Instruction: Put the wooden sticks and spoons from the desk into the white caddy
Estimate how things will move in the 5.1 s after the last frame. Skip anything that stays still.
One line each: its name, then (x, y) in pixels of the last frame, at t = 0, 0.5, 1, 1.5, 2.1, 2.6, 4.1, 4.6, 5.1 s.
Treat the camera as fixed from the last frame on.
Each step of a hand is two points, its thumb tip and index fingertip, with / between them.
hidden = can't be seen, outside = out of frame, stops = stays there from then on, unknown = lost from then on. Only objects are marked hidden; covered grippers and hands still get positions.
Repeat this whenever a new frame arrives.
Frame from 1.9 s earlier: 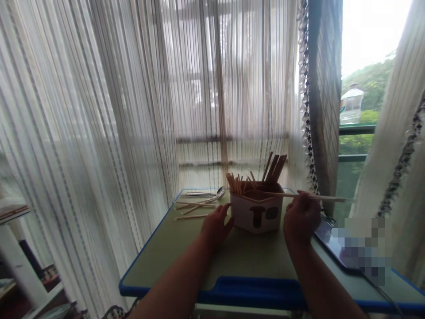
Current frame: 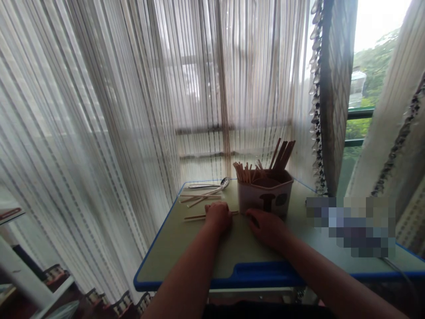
light wooden stick: (212, 215) (221, 215) (251, 201) (262, 193) (275, 197) (327, 182) hidden hidden hidden
light wooden stick: hidden hidden hidden hidden hidden hidden (201, 196) (203, 198) (209, 204)
left hand: (228, 212)/(227, 212) (232, 213)/(236, 214) (230, 207)/(233, 211) (231, 201)/(232, 199) (238, 202)/(239, 204) (235, 203)/(236, 205) (225, 202)/(216, 196) (223, 200)/(215, 193) (217, 205)/(220, 207)
right hand: (251, 220)/(246, 217) (248, 218)/(244, 217) (274, 200)/(271, 200) (299, 191)/(294, 192) (272, 199)/(265, 198) (314, 183)/(304, 187) (246, 228)/(242, 222) (245, 231)/(250, 232) (248, 227)/(253, 230)

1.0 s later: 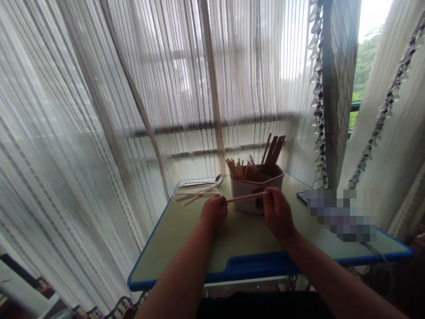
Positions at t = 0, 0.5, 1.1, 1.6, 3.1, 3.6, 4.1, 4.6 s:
light wooden stick: (244, 197) (255, 188) (267, 192) (316, 175) hidden hidden hidden hidden
light wooden stick: hidden hidden hidden hidden (195, 194) (197, 196) (204, 202) (218, 212)
left hand: (224, 204)/(227, 207) (224, 198)/(226, 196) (232, 198)/(232, 200) (229, 199)/(230, 201) (219, 198)/(210, 193) (218, 196)/(209, 191) (212, 202)/(214, 203) (229, 207)/(233, 207)
right hand: (266, 195)/(264, 195) (289, 185)/(286, 186) (264, 194)/(257, 193) (303, 176)/(295, 181) (239, 224)/(236, 218) (239, 226)/(243, 227) (242, 222)/(246, 225) (247, 212)/(247, 212)

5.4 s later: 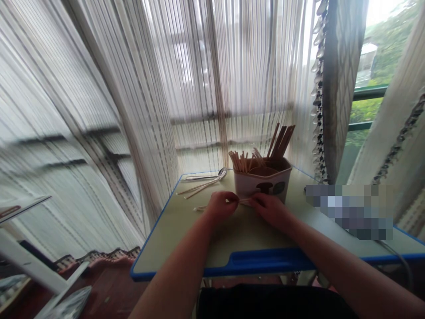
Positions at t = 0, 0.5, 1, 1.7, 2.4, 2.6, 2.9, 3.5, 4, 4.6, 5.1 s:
light wooden stick: (223, 204) (259, 189) (264, 185) (265, 186) (266, 188) (266, 190) (308, 144) (281, 151) hidden hidden hidden
light wooden stick: (202, 189) (202, 189) (202, 189) (202, 189) (202, 189) (202, 189) (202, 189) (202, 189) (202, 189) (203, 191) (208, 197)
left hand: (237, 202)/(240, 201) (233, 192)/(233, 199) (232, 193)/(232, 191) (234, 193)/(233, 194) (235, 194)/(233, 196) (236, 195)/(233, 198) (230, 190)/(229, 195) (229, 190)/(230, 194) (209, 197)/(206, 191) (210, 197)/(204, 194) (212, 196)/(208, 198)
right hand: (251, 200)/(250, 206) (289, 181)/(284, 185) (301, 179)/(295, 180) (287, 180)/(283, 187) (269, 186)/(267, 197) (268, 190)/(266, 202) (302, 145)/(297, 152) (278, 165)/(285, 167) (254, 199)/(253, 192) (249, 220)/(247, 216) (250, 219)/(249, 219)

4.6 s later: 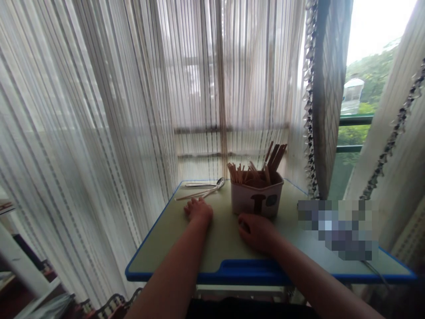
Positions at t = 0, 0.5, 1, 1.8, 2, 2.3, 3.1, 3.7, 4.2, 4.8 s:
light wooden stick: (201, 198) (205, 205) (212, 205) (208, 194) (197, 183) (211, 191) (228, 209) (239, 199) (243, 200) (254, 203)
left hand: (207, 205)/(201, 201) (209, 204)/(205, 205) (212, 201)/(214, 206) (205, 198)/(207, 198) (199, 189)/(199, 191) (208, 195)/(210, 192) (216, 213)/(219, 210) (216, 200)/(218, 201) (216, 198)/(218, 202) (228, 207)/(227, 211)
right hand: (242, 229)/(241, 225) (242, 229)/(242, 228) (242, 227)/(240, 221) (243, 220)/(244, 222) (243, 221)/(244, 223) (244, 219)/(245, 221) (263, 205)/(259, 202) (274, 198)/(270, 199) (272, 198)/(270, 196) (262, 203)/(261, 202)

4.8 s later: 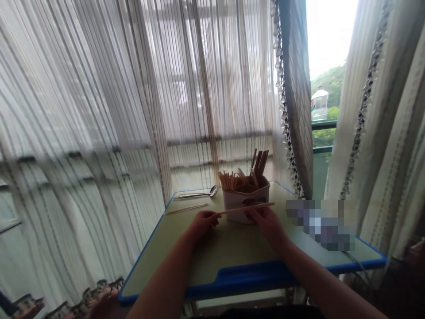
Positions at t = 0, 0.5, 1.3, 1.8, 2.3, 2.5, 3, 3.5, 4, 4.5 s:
light wooden stick: (246, 208) (315, 169) (249, 177) hidden hidden hidden hidden hidden hidden hidden
light wooden stick: (187, 208) (187, 208) (187, 208) (187, 208) (187, 208) (193, 214) (202, 219) (215, 222) (218, 220) (220, 209)
left hand: (221, 214)/(221, 219) (219, 210)/(219, 217) (220, 210)/(219, 218) (208, 208)/(208, 206) (203, 213)/(195, 208) (202, 215)/(199, 208) (206, 219)/(207, 219) (217, 220)/(218, 220) (206, 207)/(208, 204) (199, 204)/(206, 209)
right hand: (251, 208)/(251, 206) (312, 169)/(310, 176) (251, 181)/(251, 184) (250, 183)/(250, 181) (233, 236)/(227, 229) (233, 236)/(230, 234) (236, 229)/(238, 233) (240, 223)/(239, 225) (246, 215)/(243, 216) (256, 207)/(254, 207)

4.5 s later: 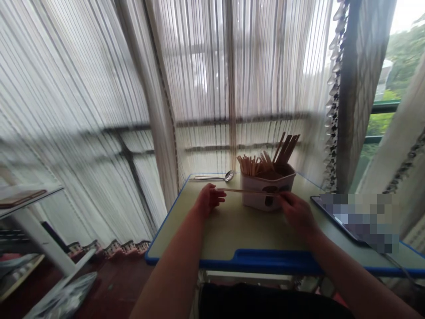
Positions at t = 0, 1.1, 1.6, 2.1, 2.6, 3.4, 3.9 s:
light wooden stick: (247, 191) (250, 188) (253, 188) (267, 198) (341, 145) (270, 162) (270, 161)
left hand: (216, 187)/(223, 192) (221, 185)/(222, 187) (223, 186)/(224, 188) (239, 206)/(237, 210) (235, 196)/(234, 193) (234, 196)/(232, 197) (234, 195)/(232, 198)
right hand: (278, 196)/(276, 196) (284, 194)/(282, 187) (287, 191)/(283, 189) (271, 197)/(268, 196) (332, 142)/(321, 145) (267, 158)/(270, 155) (268, 165)/(272, 154)

